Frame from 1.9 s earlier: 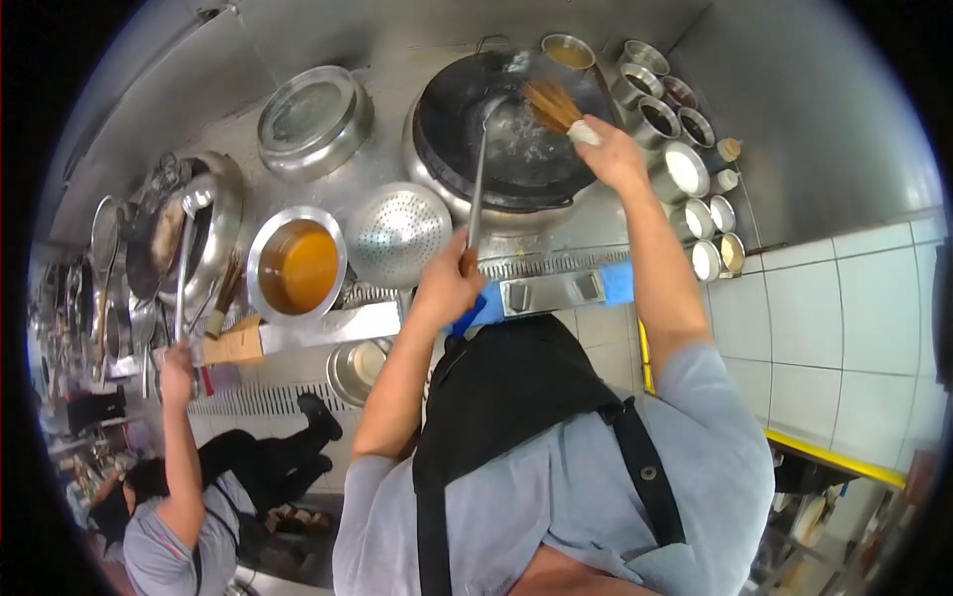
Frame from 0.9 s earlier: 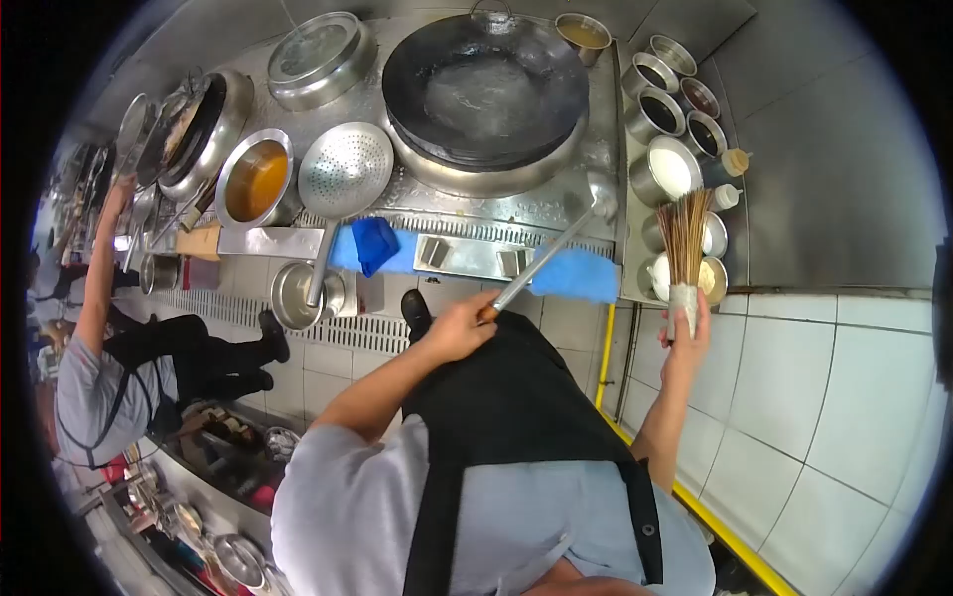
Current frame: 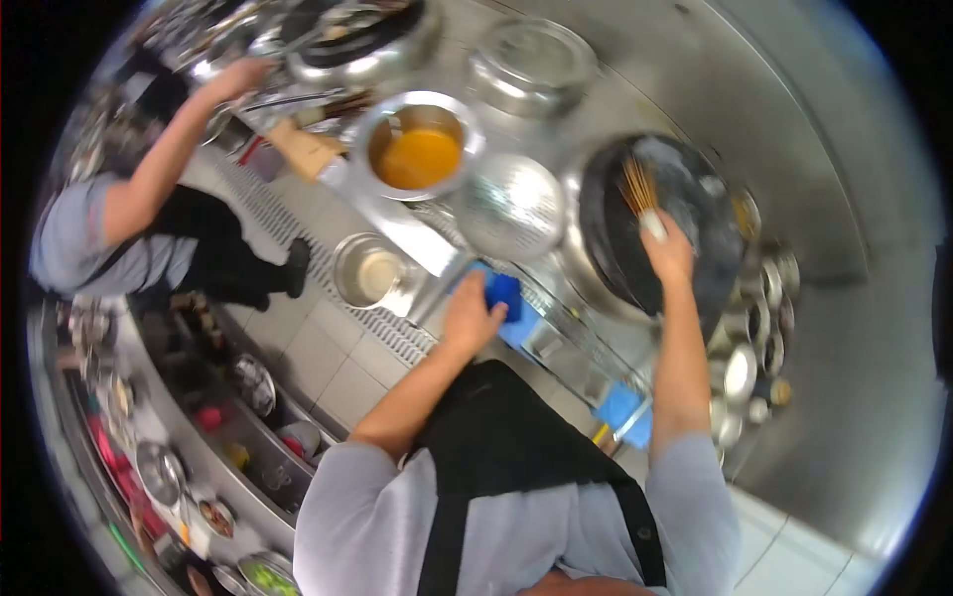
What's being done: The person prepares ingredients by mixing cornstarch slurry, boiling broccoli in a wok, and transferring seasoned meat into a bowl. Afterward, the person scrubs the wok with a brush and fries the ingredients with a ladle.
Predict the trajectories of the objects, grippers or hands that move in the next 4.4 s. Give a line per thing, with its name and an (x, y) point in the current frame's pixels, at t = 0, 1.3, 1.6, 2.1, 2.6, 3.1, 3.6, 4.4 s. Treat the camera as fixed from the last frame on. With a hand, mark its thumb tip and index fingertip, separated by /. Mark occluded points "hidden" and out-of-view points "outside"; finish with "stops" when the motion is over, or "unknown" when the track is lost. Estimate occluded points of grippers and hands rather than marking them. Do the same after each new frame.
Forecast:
bamboo wok brush: (643, 197) (676, 277) (659, 214) (653, 208) (678, 235) (650, 241) (680, 231) (638, 229)
dark blue folded cloth: (503, 297) (495, 332) (518, 335) (511, 333) (520, 335) (516, 353) (513, 365) (539, 349)
left hand: (496, 302)/(475, 269) (510, 323)/(514, 314) (534, 311)/(544, 317) (536, 318)/(534, 308) (534, 319)/(533, 307) (520, 357)/(515, 337) (518, 373)/(510, 353) (569, 331)/(565, 326)
right hand: (642, 225)/(653, 205) (696, 312)/(700, 282) (666, 254)/(672, 236) (661, 243)/(667, 222) (686, 269)/(689, 254) (669, 282)/(667, 251) (679, 274)/(680, 246) (660, 286)/(664, 256)

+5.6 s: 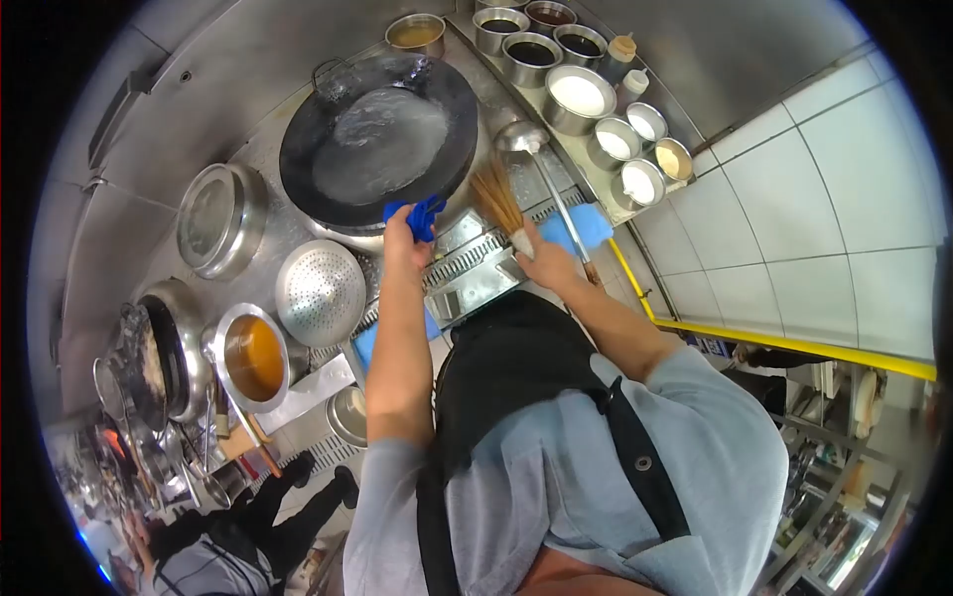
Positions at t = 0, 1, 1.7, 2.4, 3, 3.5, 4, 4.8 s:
steel ladle with wooden handle: (554, 197) (570, 155) (546, 144) (265, 361) (265, 348) (471, 142) (423, 114) (440, 158)
dark blue folded cloth: (415, 218) (417, 210) (408, 225) (390, 331) (381, 338) stops
large black wok: (380, 142) (386, 114) (384, 131) (371, 140) stops
left hand: (405, 199)/(412, 198) (421, 193)/(400, 201) (404, 214)/(392, 224) (378, 325)/(371, 323) (376, 342)/(340, 338) (444, 212)/(427, 196) (445, 261)/(425, 254) outside
right hand: (514, 245)/(526, 207) (609, 242)/(606, 233) (592, 226)/(585, 217) (330, 358)/(330, 351) (327, 343)/(318, 351) (531, 191)/(513, 189) (483, 167)/(467, 144) (480, 522)/(460, 528)

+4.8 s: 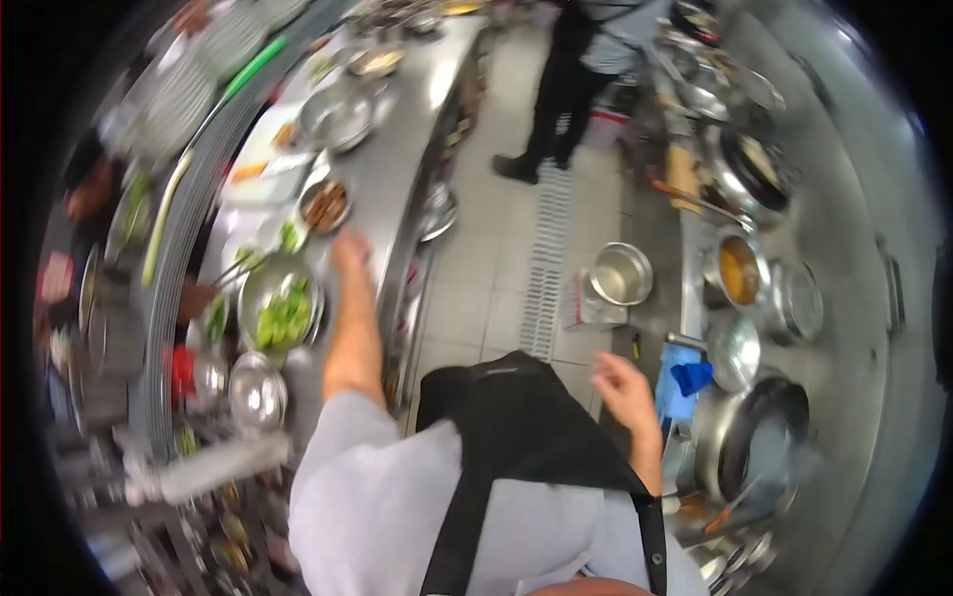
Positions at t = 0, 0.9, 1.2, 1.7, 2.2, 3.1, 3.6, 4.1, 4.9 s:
steel ladle with wooden handle: (748, 490) (748, 490) (748, 490) (757, 484) (745, 504) (765, 504) (772, 513) (755, 473) (737, 475)
small steel meat bowl: (325, 206) (384, 222) (557, 251) (765, 377) (784, 440) (787, 435) (767, 387) (580, 237) (331, 172)
left hand: (342, 222)/(347, 225) (375, 231)/(377, 237) (527, 259)/(527, 258) (748, 358)/(744, 355) (787, 421)/(787, 416) (781, 417)/(785, 412) (760, 385)/(758, 384) (559, 251)/(557, 250) (460, 334)/(463, 334)
right hand: (599, 377)/(601, 351) (650, 418)/(659, 401) (727, 473)/(740, 463) (708, 513)/(719, 511) (702, 522)/(703, 516) (712, 524)/(715, 517) (724, 525)/(728, 523) (713, 506)/(733, 502) (565, 397)/(566, 377)

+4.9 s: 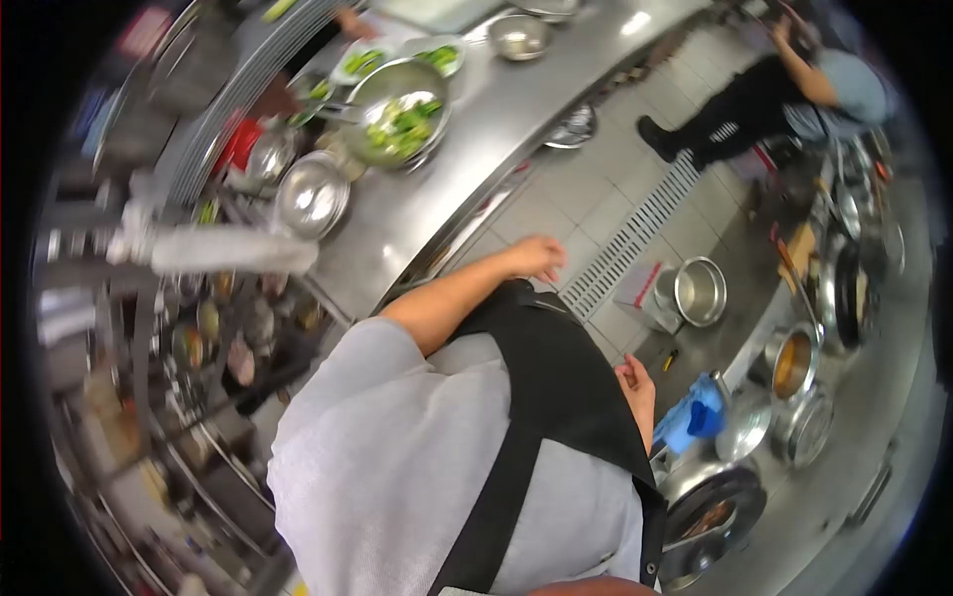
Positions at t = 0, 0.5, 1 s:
left hand: (559, 251)/(559, 251) (368, 352)/(368, 342) (202, 381)/(203, 380)
right hand: (612, 368)/(622, 350) (560, 372)/(562, 348) (384, 376)/(385, 351)

